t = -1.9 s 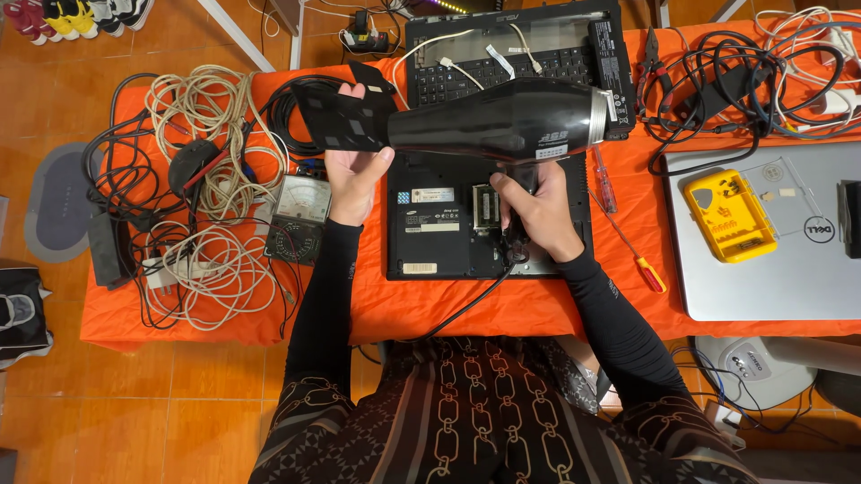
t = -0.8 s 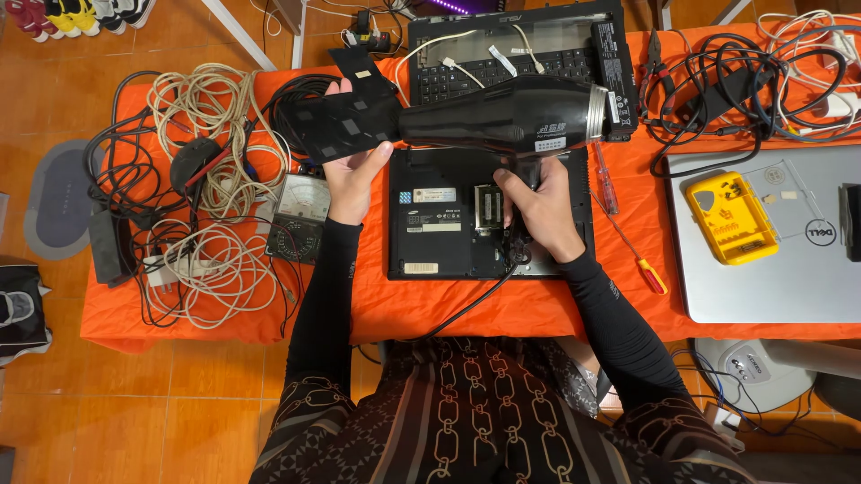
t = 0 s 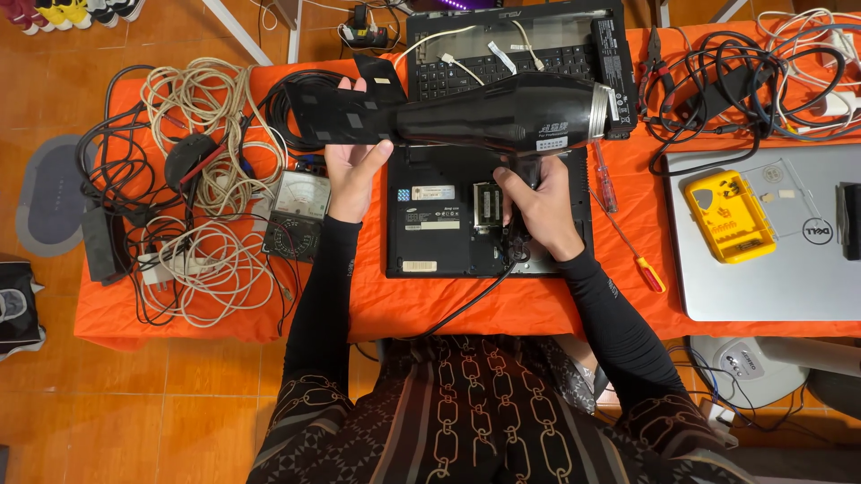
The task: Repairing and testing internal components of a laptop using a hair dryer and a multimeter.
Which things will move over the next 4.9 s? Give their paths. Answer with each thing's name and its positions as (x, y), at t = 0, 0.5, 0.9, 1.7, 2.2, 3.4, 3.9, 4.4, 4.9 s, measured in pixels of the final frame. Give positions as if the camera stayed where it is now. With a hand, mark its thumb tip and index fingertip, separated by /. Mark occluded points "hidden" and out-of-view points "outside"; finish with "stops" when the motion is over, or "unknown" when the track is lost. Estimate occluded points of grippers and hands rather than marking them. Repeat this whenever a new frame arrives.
black L-shaped laptop cover panel: (346, 110) (348, 109) (349, 108) (344, 105) (345, 105) (342, 105) (341, 106) (339, 104) (330, 103)

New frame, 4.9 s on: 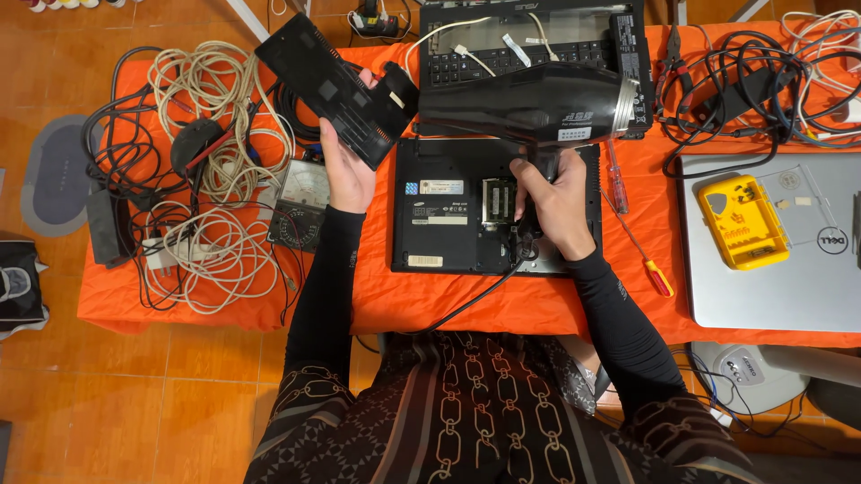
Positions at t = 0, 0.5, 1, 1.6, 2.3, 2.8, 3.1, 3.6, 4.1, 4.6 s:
black hair dryer: (541, 106) (544, 106) (572, 98) (665, 149) (685, 235) (665, 238) (669, 230) (667, 218) (657, 211) (626, 212)
black L-shaped laptop cover panel: (339, 91) (355, 100) (410, 121) (361, 114) (352, 93) (350, 100) (351, 101) (337, 103) (324, 94) (455, 70)
left hand: (321, 121)/(349, 81) (328, 130)/(366, 90) (381, 143)/(419, 115) (321, 113)/(361, 89) (316, 109)/(348, 80) (309, 106)/(340, 78) (303, 107)/(331, 71) (287, 106)/(315, 73) (277, 102)/(304, 69) (401, 69)/(421, 56)
right hand: (517, 164)/(517, 168) (521, 163)/(522, 162) (541, 159)/(542, 153) (648, 213)/(652, 218) (657, 272)/(668, 257) (653, 280)/(669, 258) (650, 271)/(669, 252) (650, 268)/(673, 262) (640, 259)/(684, 291) (626, 263)/(672, 289)

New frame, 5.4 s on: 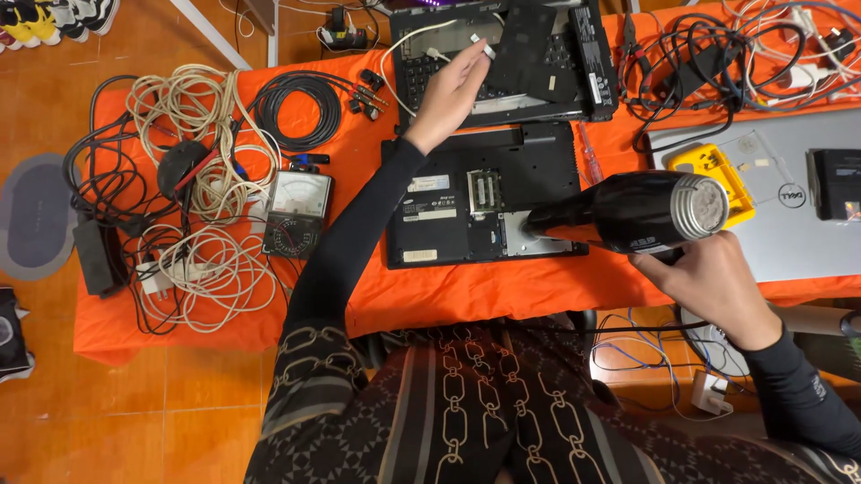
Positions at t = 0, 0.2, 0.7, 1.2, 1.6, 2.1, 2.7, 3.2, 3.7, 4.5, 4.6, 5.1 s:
black hair dryer: (636, 211) (630, 205) (633, 206) (638, 221) (622, 222) (626, 224) (618, 221) (594, 221) (586, 200) stops
left hand: (485, 68)/(481, 46) (436, 115)/(437, 89) (381, 126)/(383, 107) (386, 129)/(391, 110) (393, 129)/(397, 112) (400, 132)/(402, 115) (401, 135)/(400, 117) (399, 145)/(398, 127) stops
right hand: (643, 257)/(668, 262) (637, 253)/(676, 271) (631, 256)/(676, 279) (629, 264)/(643, 258) (617, 264)/(637, 266) (616, 264)/(630, 257) (610, 266)/(620, 254) (594, 262)/(597, 241) (572, 240)/(582, 227) stops

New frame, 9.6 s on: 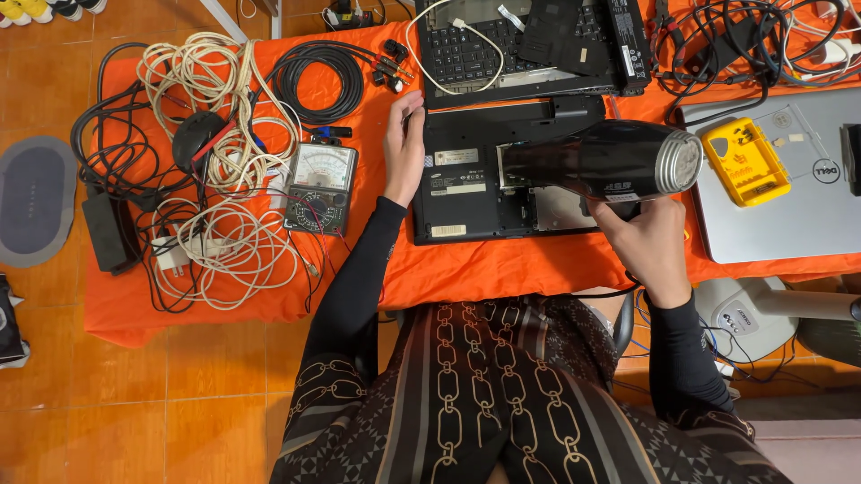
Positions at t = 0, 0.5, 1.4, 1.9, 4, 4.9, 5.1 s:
black hair dryer: (611, 160) (616, 160) (608, 165) (609, 173) stops
right hand: (594, 202)/(606, 196) (599, 199)/(607, 190) (594, 206)/(605, 200) (592, 214)/(603, 196) stops

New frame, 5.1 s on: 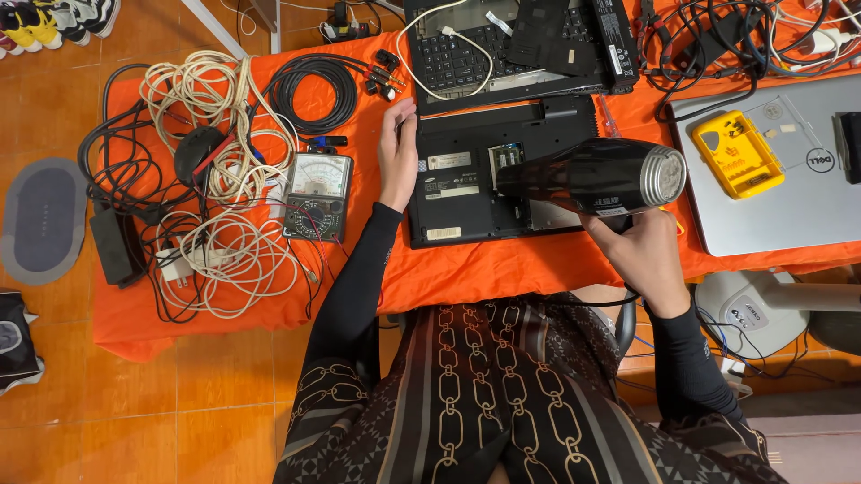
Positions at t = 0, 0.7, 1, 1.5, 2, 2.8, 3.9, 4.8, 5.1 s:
black hair dryer: (599, 176) (600, 177) (601, 177) (601, 177) (600, 176) (608, 175) (636, 198) (652, 193) (655, 192)
right hand: (588, 218)/(599, 203) (589, 218)/(598, 202) (589, 219)/(598, 204) (590, 217)/(599, 204) (587, 218)/(597, 204) (593, 217)/(603, 204) (623, 236)/(632, 228) (632, 233)/(639, 232) (632, 231)/(640, 233)

